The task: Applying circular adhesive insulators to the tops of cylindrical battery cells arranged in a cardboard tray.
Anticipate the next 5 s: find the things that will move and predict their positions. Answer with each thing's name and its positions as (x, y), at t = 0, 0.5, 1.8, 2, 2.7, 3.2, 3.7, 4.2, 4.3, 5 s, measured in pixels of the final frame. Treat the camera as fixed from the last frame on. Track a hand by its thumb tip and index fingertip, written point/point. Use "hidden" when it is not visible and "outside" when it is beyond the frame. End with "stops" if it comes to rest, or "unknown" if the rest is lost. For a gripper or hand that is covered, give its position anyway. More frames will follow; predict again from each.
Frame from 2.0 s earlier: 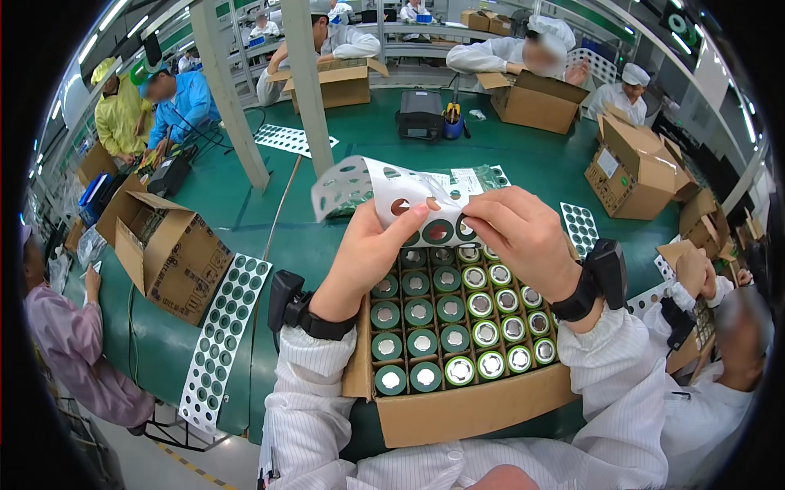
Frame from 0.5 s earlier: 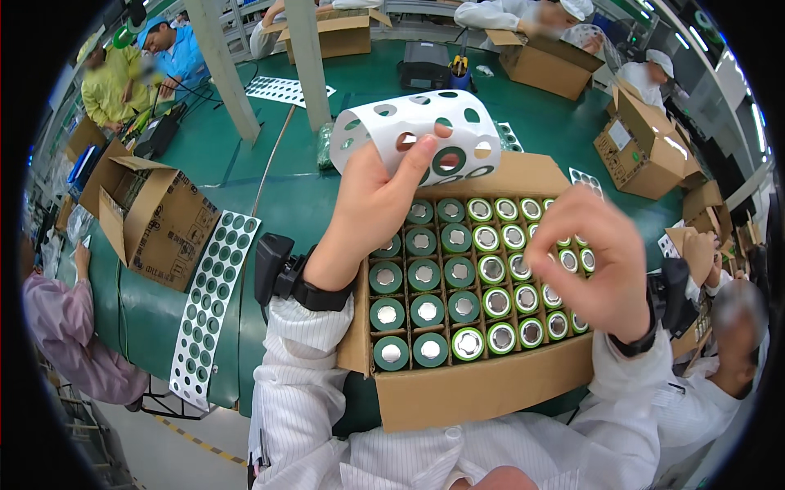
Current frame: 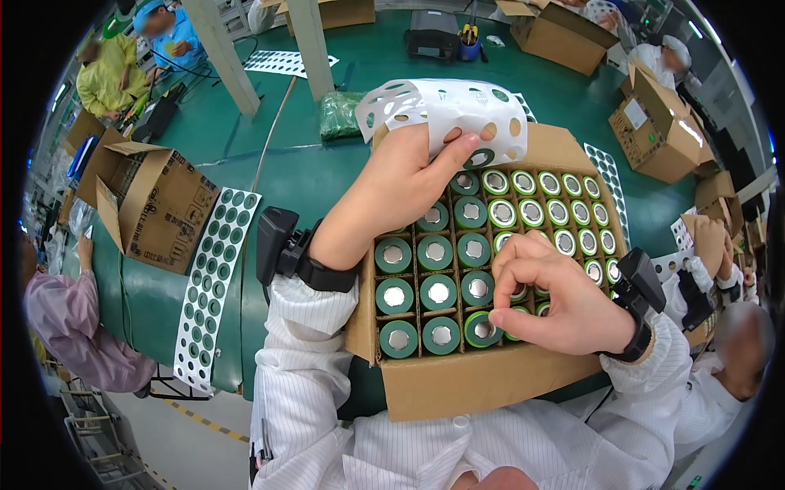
white perforated sticker backing sheet: (448, 118) (448, 120) (446, 119) (447, 119) (447, 118) (447, 118) (452, 120) (451, 121) (452, 119) (447, 96)
green insulator ring: (480, 157) (479, 158) (479, 159) (478, 159) (475, 159) (475, 159) (474, 159) (472, 159) (474, 156) (469, 129)
left hand: (470, 143)/(478, 141) (469, 141)/(477, 140) (471, 143)/(469, 139) (471, 144)/(467, 143) (465, 140)/(474, 141) (466, 141)/(475, 140) (466, 142)/(476, 138) (463, 140)/(472, 137) (464, 137)/(474, 137) (444, 101)/(466, 100)
right hand: (500, 321)/(510, 313) (497, 323)/(511, 316) (496, 321)/(509, 316) (496, 321)/(509, 316) (498, 312)/(511, 299) (508, 367)/(505, 337) (505, 365)/(487, 347) (514, 357)/(500, 345) (506, 348)/(491, 338) (519, 120)/(516, 102)

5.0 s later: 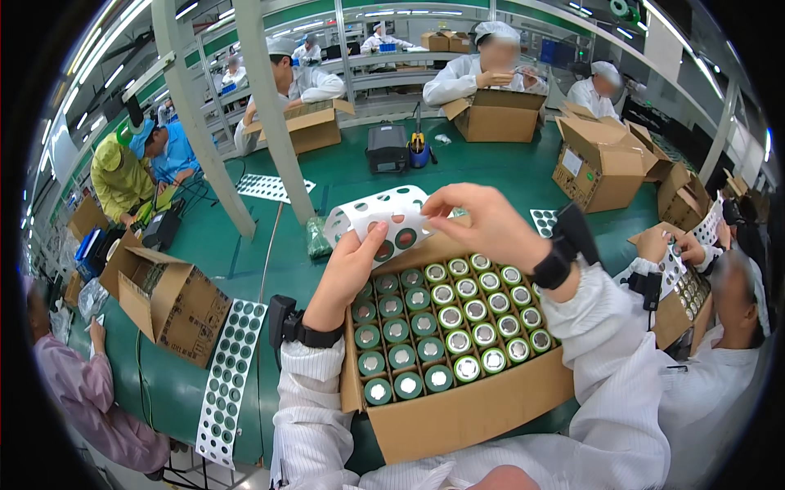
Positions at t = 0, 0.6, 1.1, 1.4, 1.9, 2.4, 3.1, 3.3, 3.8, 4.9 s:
green insulator ring: (405, 238) (406, 247) (408, 252) (409, 253) (403, 256) (405, 254) hidden hidden hidden hidden
left hand: (382, 222)/(400, 216) (385, 236)/(394, 226) (382, 243)/(387, 235) (382, 242)/(388, 231) (375, 244)/(380, 233) (378, 242)/(383, 230) (383, 249)/(388, 237) (383, 247)/(389, 236) (373, 245)/(378, 235) (371, 233)/(377, 222)
right hand: (434, 222)/(431, 209) (419, 241)/(420, 231) (414, 248)/(417, 237) (414, 251)/(418, 239) (407, 254)/(412, 242) (405, 254)/(414, 244) (411, 259)/(418, 249) (410, 260)/(417, 251) (406, 262)/(413, 251) (415, 252)/(424, 248)

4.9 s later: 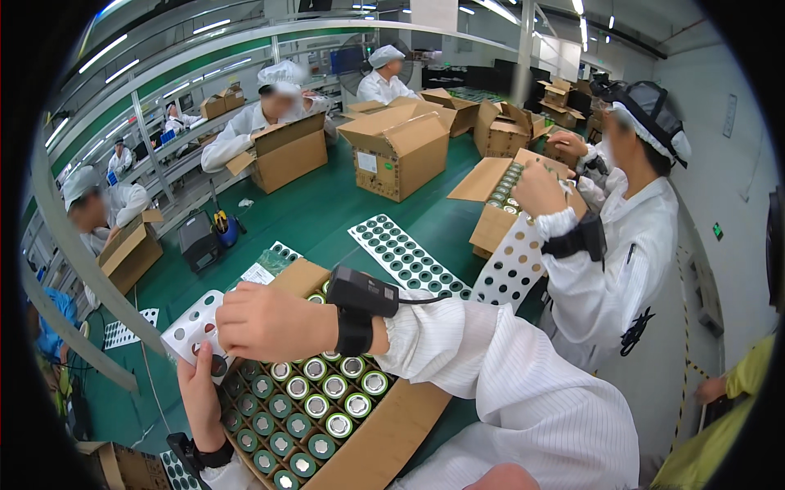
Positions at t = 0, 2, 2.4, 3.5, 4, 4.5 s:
white perforated sticker backing sheet: (199, 331) (226, 319) (217, 326) (186, 320) (194, 320) (194, 321)
green insulator ring: hidden (241, 295) (226, 311) (275, 351) stops
green insulator ring: hidden (238, 343) (223, 359) hidden hidden hidden
right hand: (234, 349)/(238, 341) (250, 285)/(247, 287) (237, 299)/(235, 303) (275, 338)/(282, 334) (276, 343)/(282, 337) (282, 343)/(286, 337)

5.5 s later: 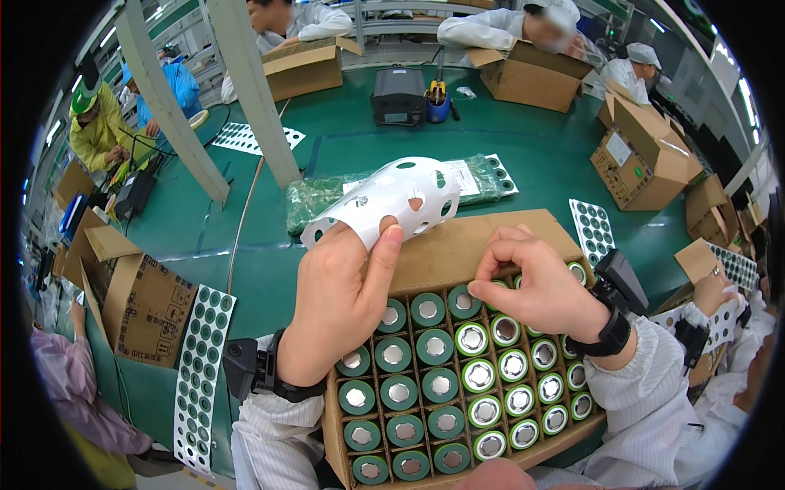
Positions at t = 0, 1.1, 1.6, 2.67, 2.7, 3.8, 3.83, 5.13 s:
white perforated sticker backing sheet: (392, 198) (397, 194) (395, 196) (486, 180) (487, 181) (484, 183) (485, 182) (475, 183)
left hand: (394, 233)/(402, 213) (391, 229)/(395, 220) (396, 228)/(399, 222) (157, 455)/(159, 276) outside/(185, 333) (325, 483)/(318, 455) (329, 483)/(322, 457) outside
right hand: (479, 288)/(491, 287) (474, 291)/(489, 287) (489, 305)/(482, 293) (533, 190)/(518, 193) (534, 189)/(521, 193) (547, 184)/(530, 179) (547, 185)/(530, 180) (531, 186)/(520, 192)

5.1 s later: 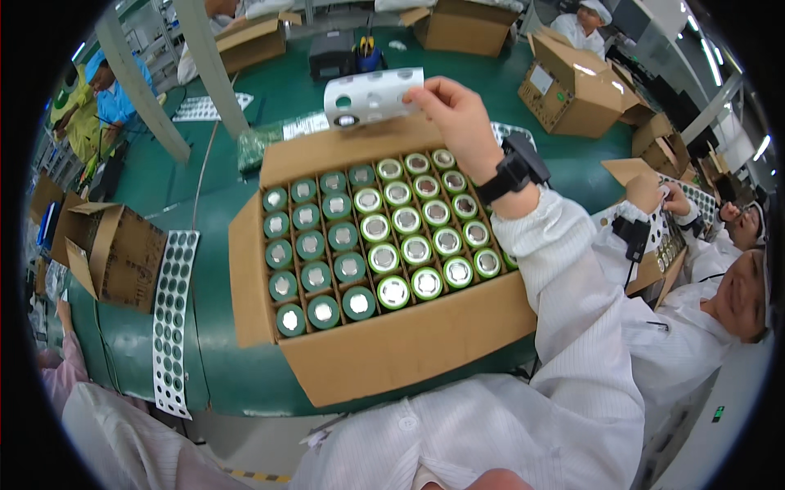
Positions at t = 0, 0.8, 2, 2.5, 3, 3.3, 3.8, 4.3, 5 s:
white perforated sticker backing sheet: (374, 97) (388, 102) (334, 113) (328, 121) (287, 109) (301, 114) (308, 115) (321, 117) (359, 100)
green insulator ring: (346, 120) (362, 123) hidden hidden hidden hidden hidden hidden hidden
right hand: (417, 92)/(414, 100) (420, 101)/(420, 107) (381, 117)/(379, 115) (379, 126)/(377, 116) (390, 113)/(389, 106) (390, 116)/(387, 110) (390, 120)/(386, 112) (403, 134)/(397, 116) (407, 104)/(398, 104)

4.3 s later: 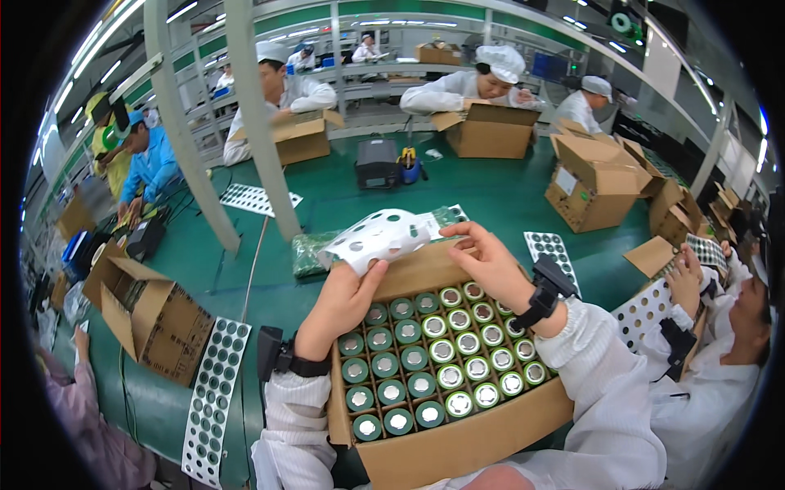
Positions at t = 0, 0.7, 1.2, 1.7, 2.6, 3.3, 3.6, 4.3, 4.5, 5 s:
white perforated sticker backing sheet: (380, 238) (414, 223) (410, 215) (388, 227) (419, 241) stops
green insulator ring: hidden hidden (398, 226) (414, 237) (437, 327) stops
left hand: (383, 263)/(393, 250) (389, 242)/(386, 222) (393, 225)/(401, 228) (409, 237)/(399, 251) (394, 260)/(403, 264) stops
right hand: (451, 254)/(445, 236) (457, 228)/(448, 226) (457, 208)/(460, 192) (431, 238)/(430, 230) (446, 320)/(456, 315) (446, 322)/(455, 316) unknown

